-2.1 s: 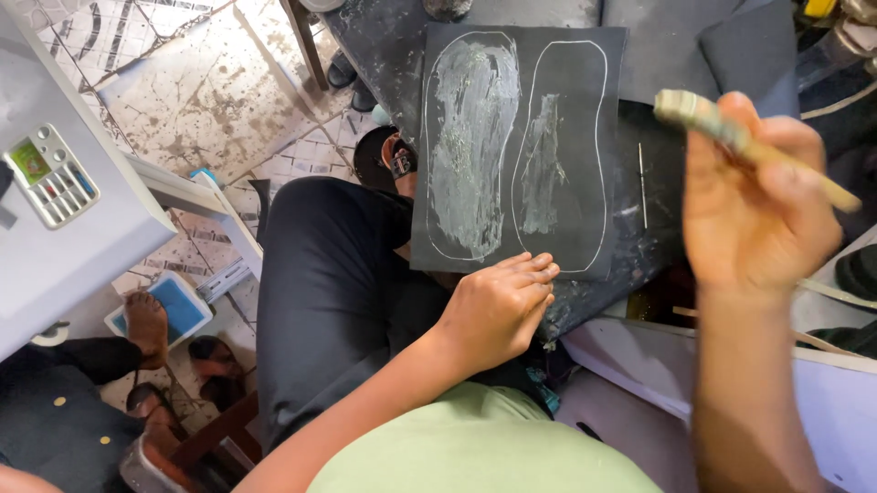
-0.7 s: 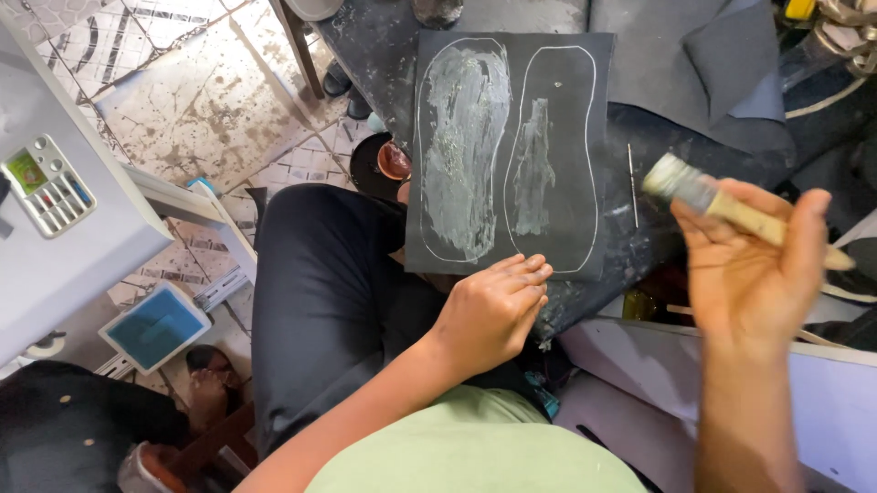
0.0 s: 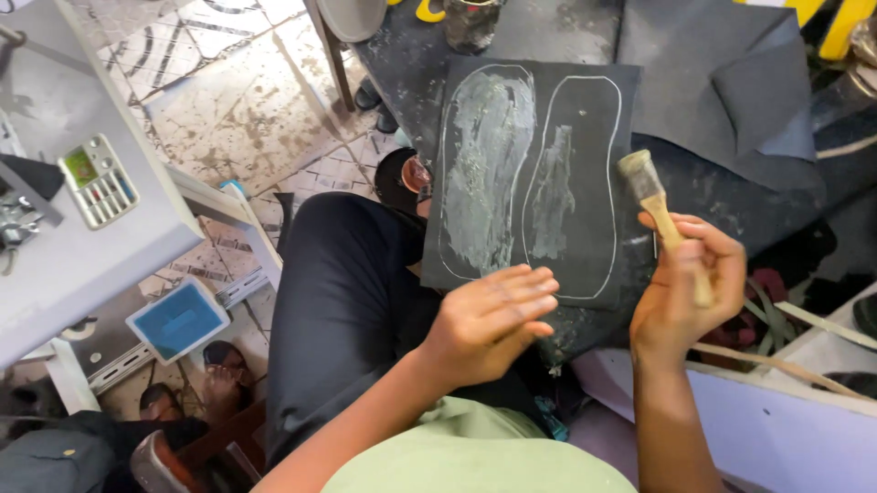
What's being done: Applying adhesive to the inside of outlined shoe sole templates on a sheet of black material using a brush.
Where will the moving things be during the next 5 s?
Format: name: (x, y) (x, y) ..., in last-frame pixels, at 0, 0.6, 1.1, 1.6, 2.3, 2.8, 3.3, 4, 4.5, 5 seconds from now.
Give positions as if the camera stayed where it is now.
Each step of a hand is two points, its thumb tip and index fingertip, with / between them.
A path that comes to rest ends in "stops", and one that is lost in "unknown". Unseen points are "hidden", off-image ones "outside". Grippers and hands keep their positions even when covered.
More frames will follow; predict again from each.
wooden-handled glue brush: (663, 222) (674, 218) (707, 209) (734, 262) (718, 253) (739, 213) (601, 245) (560, 240) (558, 237) (568, 230)
black sheet with two sole outlines: (530, 181) (527, 181) (537, 182) (537, 164) stops
small glue can: (470, 25) (470, 25) (470, 25) (470, 25) outside (489, 122) (528, 201) (519, 212) (524, 215) (514, 212)
left hand: (547, 328)/(548, 300) (417, 236)/(427, 237) (435, 239)/(450, 259) (414, 225)/(421, 214) (501, 29)/outside (506, 167)/(460, 89) (527, 226)/(502, 154) (515, 237)/(501, 163) (517, 242)/(507, 167) (512, 239)/(497, 163)
right hand: (693, 243)/(688, 234) (687, 251)/(683, 223) (687, 247)/(713, 228) (698, 260)/(684, 279) (687, 253)/(683, 265) (723, 256)/(747, 230) (638, 243)/(647, 241) (546, 248)/(562, 221) (546, 238)/(555, 218) (549, 229)/(561, 213)

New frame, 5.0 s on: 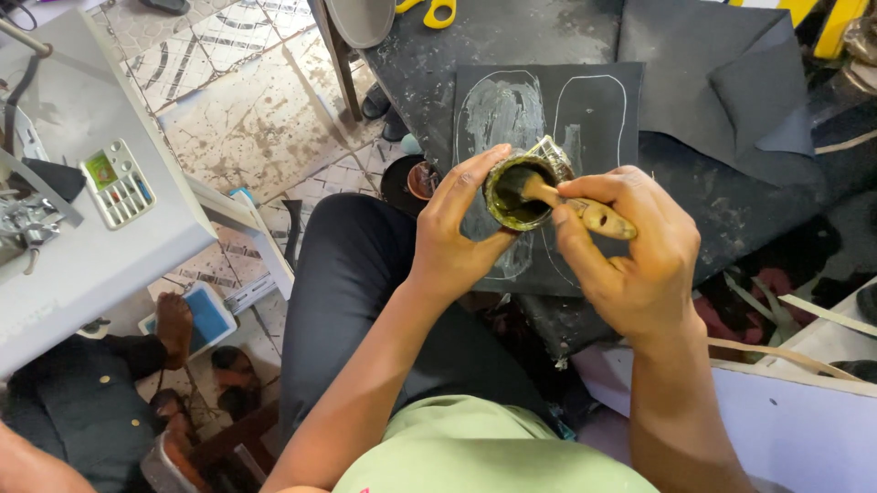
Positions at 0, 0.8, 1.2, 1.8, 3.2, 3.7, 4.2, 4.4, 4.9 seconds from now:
wooden-handled glue brush: (575, 205) (579, 202) (568, 206) (588, 183) (656, 181) (608, 112) (473, 82) (468, 149) (472, 79)
black sheet with two sole outlines: (548, 129) (548, 129) (548, 129) (548, 129) (548, 129) (527, 173) (520, 182) (514, 179) (510, 180)
small glue can: (525, 188) (521, 182) (533, 190) (498, 168) (472, 23) (458, 32) stops
left hand: (521, 223)/(506, 148) (516, 216)/(494, 146) (516, 221)/(511, 152) (506, 202)/(470, 137) (494, 35)/outside (447, 221)/(451, 222) (483, 270)/(493, 270) stops
right hand: (557, 206)/(569, 190) (567, 195)/(582, 189) (544, 194)/(550, 191) (638, 186)/(608, 189) (693, 181)/(672, 193) (601, 103)/(591, 108) (463, 112)/(472, 99) (466, 174)/(472, 157) (462, 111)/(472, 98)

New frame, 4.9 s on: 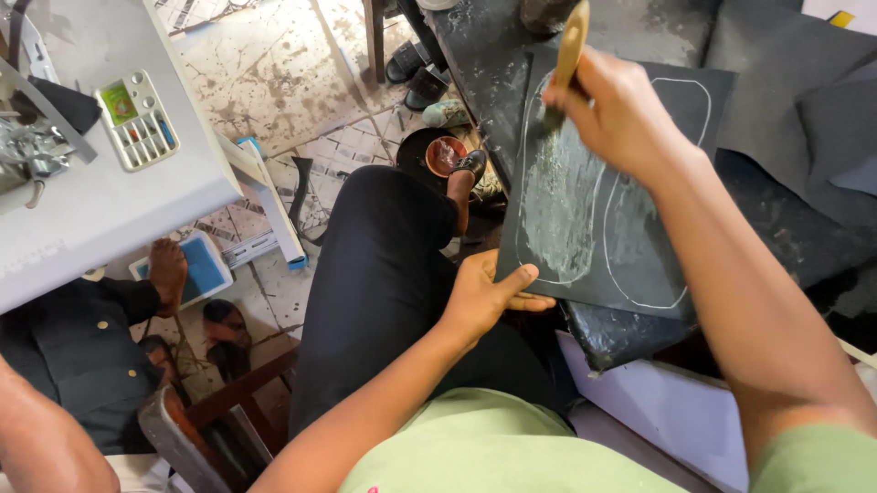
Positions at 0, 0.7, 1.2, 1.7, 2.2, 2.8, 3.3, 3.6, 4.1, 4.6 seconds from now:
wooden-handled glue brush: (566, 66) (560, 52) (541, 83) (547, 57) (542, 67) (545, 79) (530, 126) (528, 121) (531, 112) (705, 55)
right hand: (548, 99)/(560, 86) (538, 97)/(544, 84) (530, 109)/(539, 93) (530, 97)/(540, 82) (532, 90)/(545, 76) (532, 114)/(541, 102) (527, 145)/(536, 132) (524, 142)/(534, 128) (522, 146)/(534, 133) (665, 59)/(658, 63)

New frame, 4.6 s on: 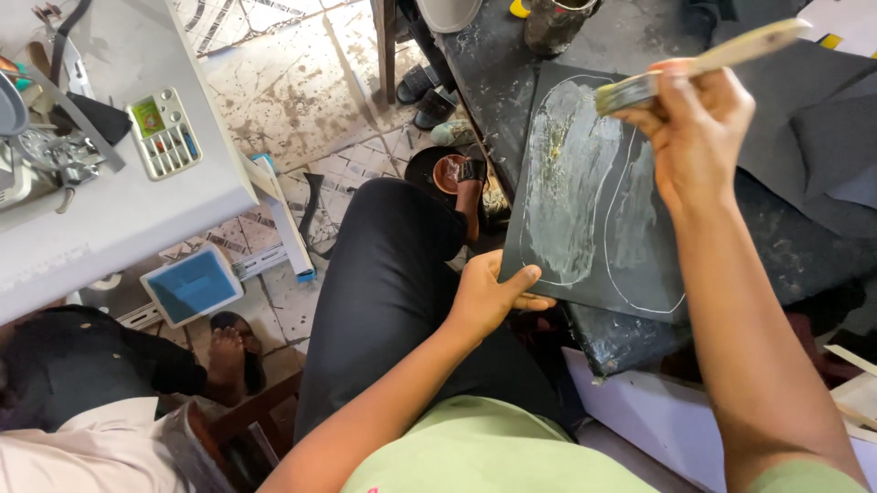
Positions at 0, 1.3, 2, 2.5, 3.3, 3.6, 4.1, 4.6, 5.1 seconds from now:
wooden-handled glue brush: (699, 64) (728, 118) (690, 182) (578, 224) (584, 175) (575, 182) (574, 167) (575, 122) (567, 139)
black sheet with two sole outlines: (611, 189) (622, 188) (639, 179) stops
left hand: (534, 268)/(540, 265) (538, 271)/(542, 263) (557, 279)/(558, 283) (565, 284)/(564, 291) stops
right hand: (661, 68)/(654, 72) (746, 105)/(729, 110) (642, 195)/(649, 183) (567, 241)/(576, 234) (566, 199)/(573, 188) (560, 201)/(568, 189) (561, 192)/(570, 182) (564, 152)/(573, 140) (559, 157)/(568, 147)

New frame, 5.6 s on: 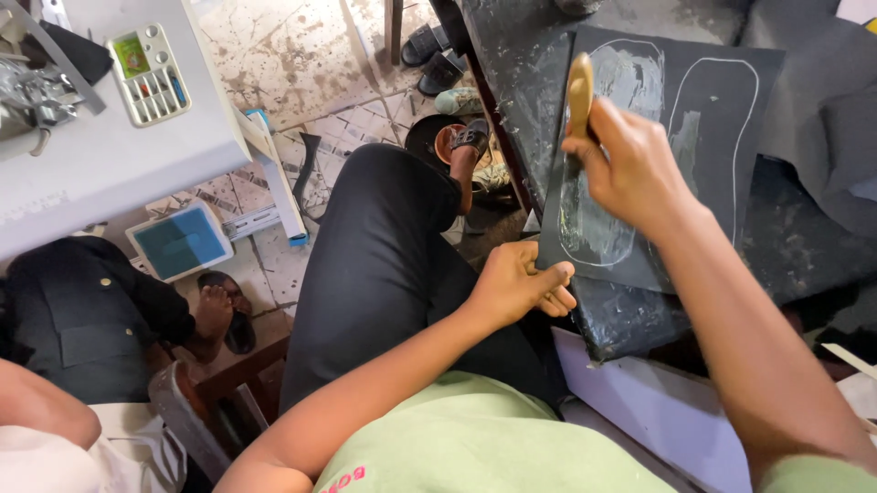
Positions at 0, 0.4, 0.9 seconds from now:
wooden-handled glue brush: (578, 112) (578, 101) (722, 115)
right hand: (568, 139)/(583, 127) (568, 136)/(582, 125) (672, 124)/(672, 119)

